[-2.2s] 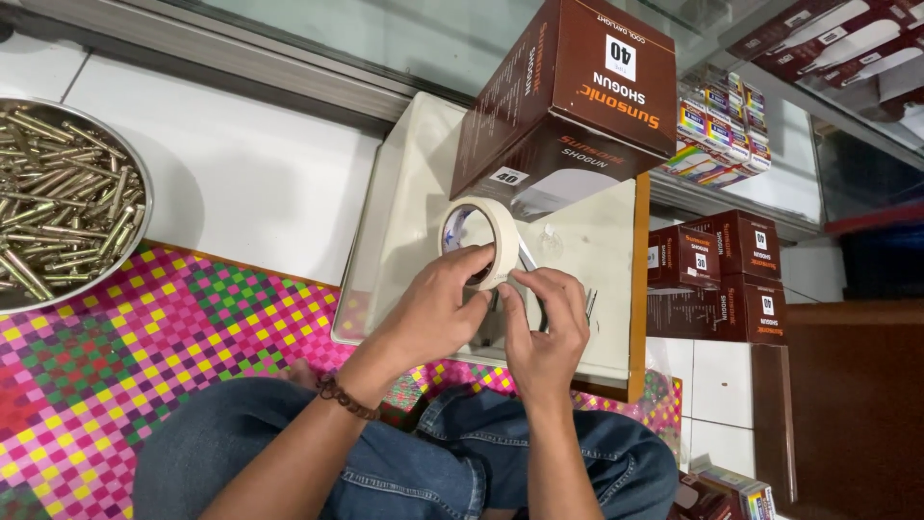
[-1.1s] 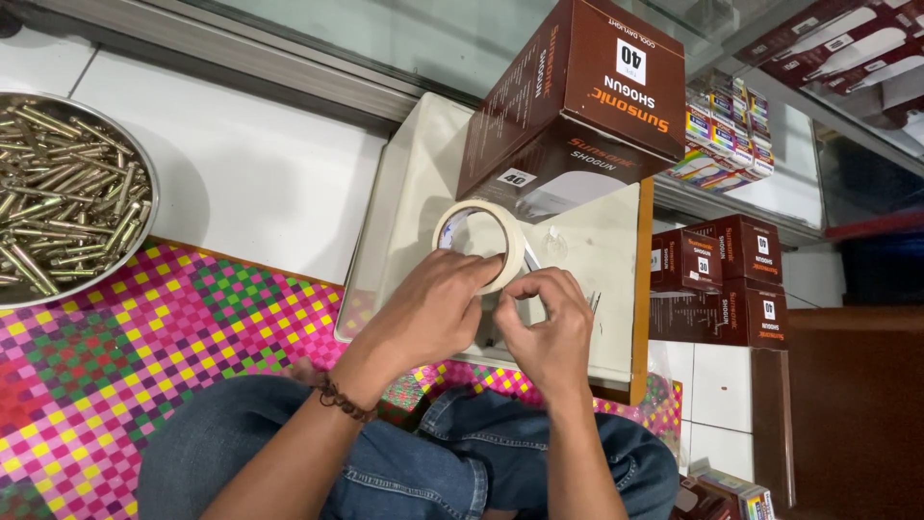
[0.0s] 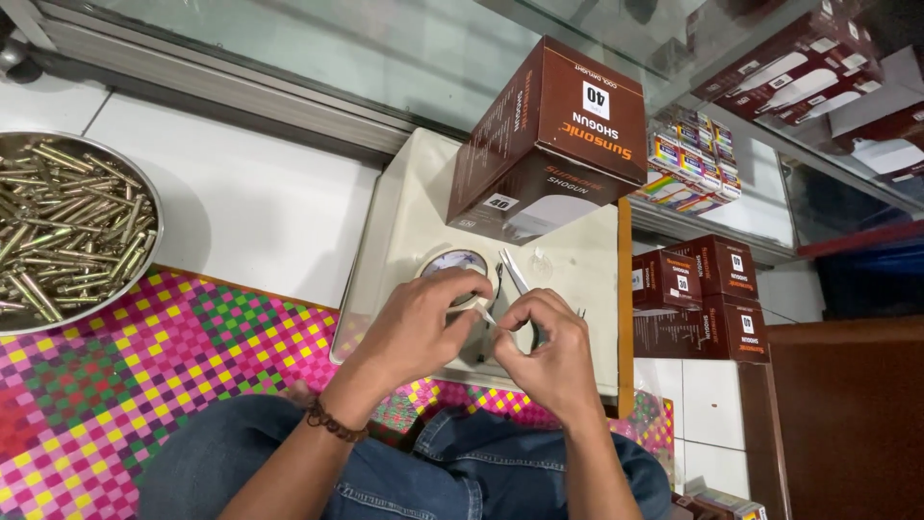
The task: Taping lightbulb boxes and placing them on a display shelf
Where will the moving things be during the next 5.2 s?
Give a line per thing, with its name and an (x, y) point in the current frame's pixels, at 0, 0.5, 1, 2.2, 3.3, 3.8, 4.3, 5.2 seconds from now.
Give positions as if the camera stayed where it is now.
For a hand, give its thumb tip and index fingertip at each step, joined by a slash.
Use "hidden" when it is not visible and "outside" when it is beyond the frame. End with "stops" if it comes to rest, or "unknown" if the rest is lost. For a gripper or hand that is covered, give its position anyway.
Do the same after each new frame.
masking tape roll: (456, 277) (456, 261) (456, 258) (456, 280) (463, 285) (463, 275) stops
black and green scissors: (518, 282) (537, 314) (539, 327) (511, 335) (515, 343) (542, 344) (521, 361) (535, 342)
small masking tape label: hidden hidden hidden hidden hidden (531, 292) (480, 314) (507, 295)
left hand: (473, 315)/(496, 298) (467, 299)/(486, 292) (470, 293)/(474, 291) (472, 308)/(479, 262) (476, 311)/(480, 266) (464, 317)/(481, 257) (484, 319)/(484, 318) (478, 308)/(505, 293)
right hand: (503, 332)/(502, 335) (564, 353)/(563, 330) (551, 366)/(559, 343) (521, 396)/(529, 347) (524, 398)/(527, 357) (538, 394)/(555, 357) (538, 411)/(542, 366) (545, 340)/(547, 324)

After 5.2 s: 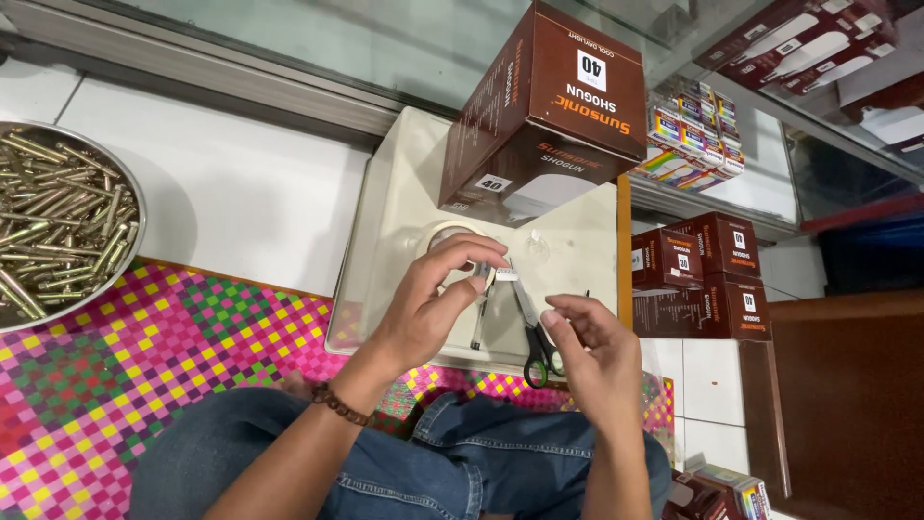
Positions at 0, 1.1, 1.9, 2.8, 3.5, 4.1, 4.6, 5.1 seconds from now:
maroon Sunsonic 40 lightbulb box: (544, 116) (576, 81) (572, 88) (577, 88) (575, 90) (542, 103) (565, 114) (709, 166)
small masking tape label: (505, 274) (606, 157) (608, 153) (605, 149) (606, 148) (589, 139) (630, 144) (809, 221)
left hand: (476, 290)/(503, 273) (588, 166)/(621, 124) (605, 151)/(620, 128) (608, 145)/(630, 129) (589, 155)/(630, 125) (529, 132)/(508, 57) (548, 200)/(508, 136) (675, 277)/(661, 188)
right hand: (546, 320)/(547, 304) (615, 169)/(622, 160) (607, 165)/(614, 163) (620, 159)/(631, 149) (604, 170)/(626, 142) (547, 199)/(574, 154) (527, 211)/(584, 164) (596, 257)/(728, 237)

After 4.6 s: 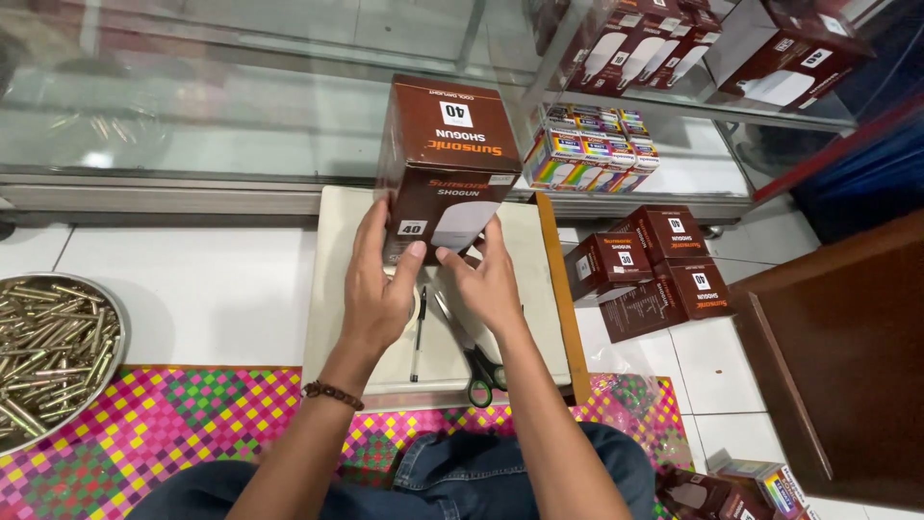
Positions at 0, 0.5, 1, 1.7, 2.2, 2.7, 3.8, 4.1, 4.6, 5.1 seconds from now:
maroon Sunsonic 40 lightbulb box: (446, 168) (628, 191) (772, 233) outside outside outside (858, 55) (848, 61) (867, 66) (867, 66)
small masking tape label: (501, 179) (652, 210) hidden hidden hidden hidden hidden hidden hidden hidden
left hand: (426, 245)/(389, 199) (533, 286)/(509, 213) (632, 328)/(617, 251) (758, 200)/(702, 162) (804, 140)/(776, 94) (783, 141)/(770, 86) (734, 146)/(753, 95) (736, 153)/(753, 105) (746, 150)/(755, 120) outside
right hand: (437, 255)/(483, 203) (494, 282)/(612, 236) (552, 278)/(695, 277) (782, 201)/(789, 233) (866, 123)/(815, 134) (851, 87)/(809, 82) (744, 82)/(825, 85) (749, 89)/(825, 92) (767, 114)/(819, 99) outside

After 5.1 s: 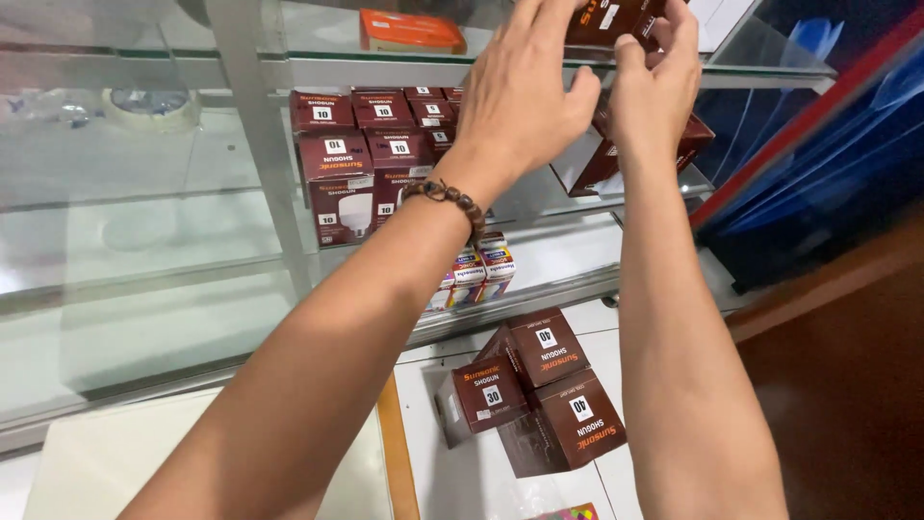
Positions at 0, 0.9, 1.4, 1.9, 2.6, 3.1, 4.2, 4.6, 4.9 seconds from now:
maroon Sunsonic 40 lightbulb box: (618, 26) (608, 34) (583, 92) (467, 407) outside (204, 460) (159, 401) (151, 404) (151, 404)
left hand: (577, 74)/outside (560, 80)/outside (546, 128)/(486, 102) outside/(357, 500) outside outside outside/(20, 500) outside outside
right hand: (631, 46)/outside (628, 42)/(644, 30) (692, 187)/(642, 128) (556, 475)/(513, 435) outside (405, 473)/(380, 403) (258, 428)/(242, 416) outside/(287, 510) outside

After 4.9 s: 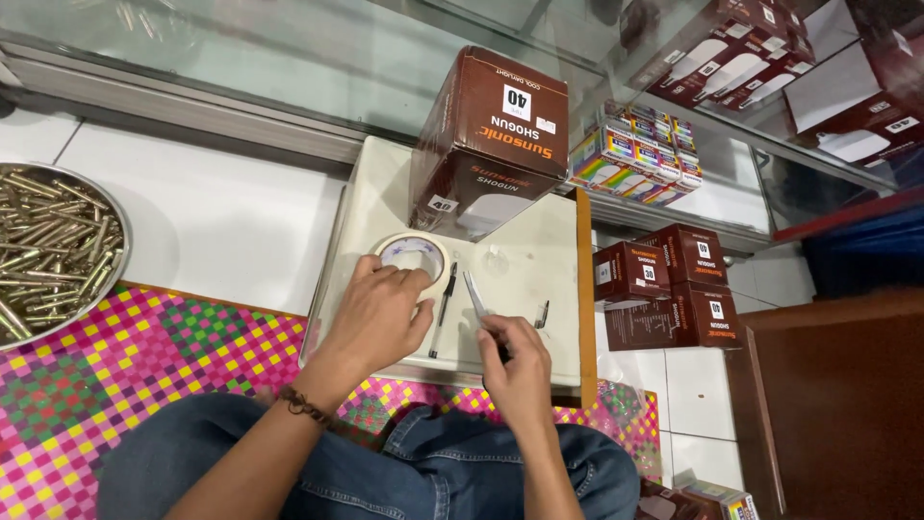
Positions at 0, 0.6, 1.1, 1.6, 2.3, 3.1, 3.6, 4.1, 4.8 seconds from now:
black pen: (443, 309) (468, 310) (496, 339) (475, 349) (481, 331) stops
left hand: (429, 298)/(425, 291) (403, 258)/(425, 285) (429, 285)/(435, 288) (407, 269)/(448, 277) (409, 243)/(417, 285) stops
right hand: (481, 335)/(479, 320) (473, 322)/(455, 300) (491, 318)/(466, 295) (429, 304)/(446, 303) (434, 287)/(443, 290) stops

